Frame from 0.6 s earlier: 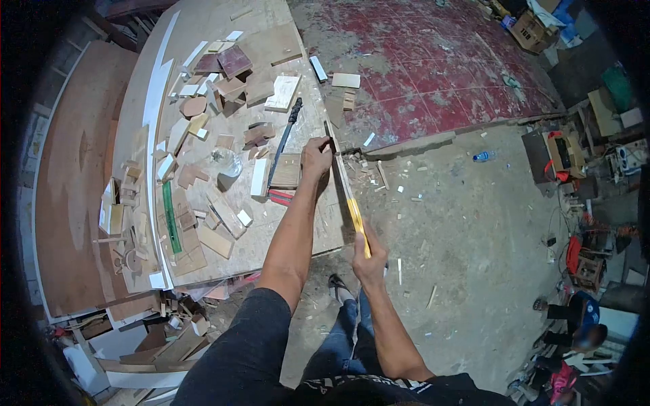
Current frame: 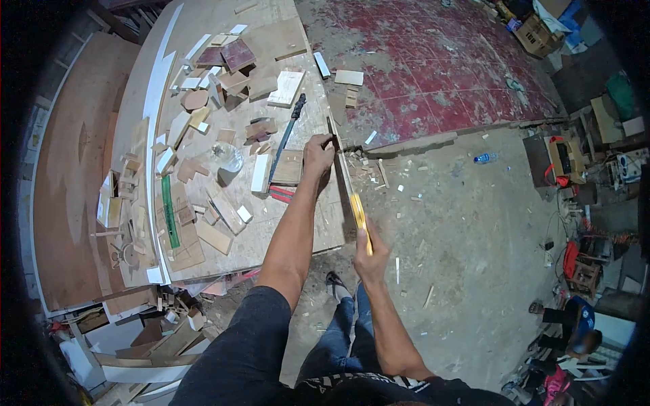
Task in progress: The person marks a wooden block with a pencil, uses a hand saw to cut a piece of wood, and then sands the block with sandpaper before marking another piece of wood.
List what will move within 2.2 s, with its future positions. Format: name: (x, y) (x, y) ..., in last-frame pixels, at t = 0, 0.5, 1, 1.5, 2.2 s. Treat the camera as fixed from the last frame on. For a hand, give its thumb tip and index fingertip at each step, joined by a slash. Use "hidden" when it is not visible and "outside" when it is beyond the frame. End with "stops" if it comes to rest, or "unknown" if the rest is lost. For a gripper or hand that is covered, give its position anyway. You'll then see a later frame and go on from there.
right hand: (362, 225)/(366, 210) (359, 229)/(364, 214) (360, 234)/(365, 218) (357, 239)/(363, 223) (369, 234)/(373, 221)

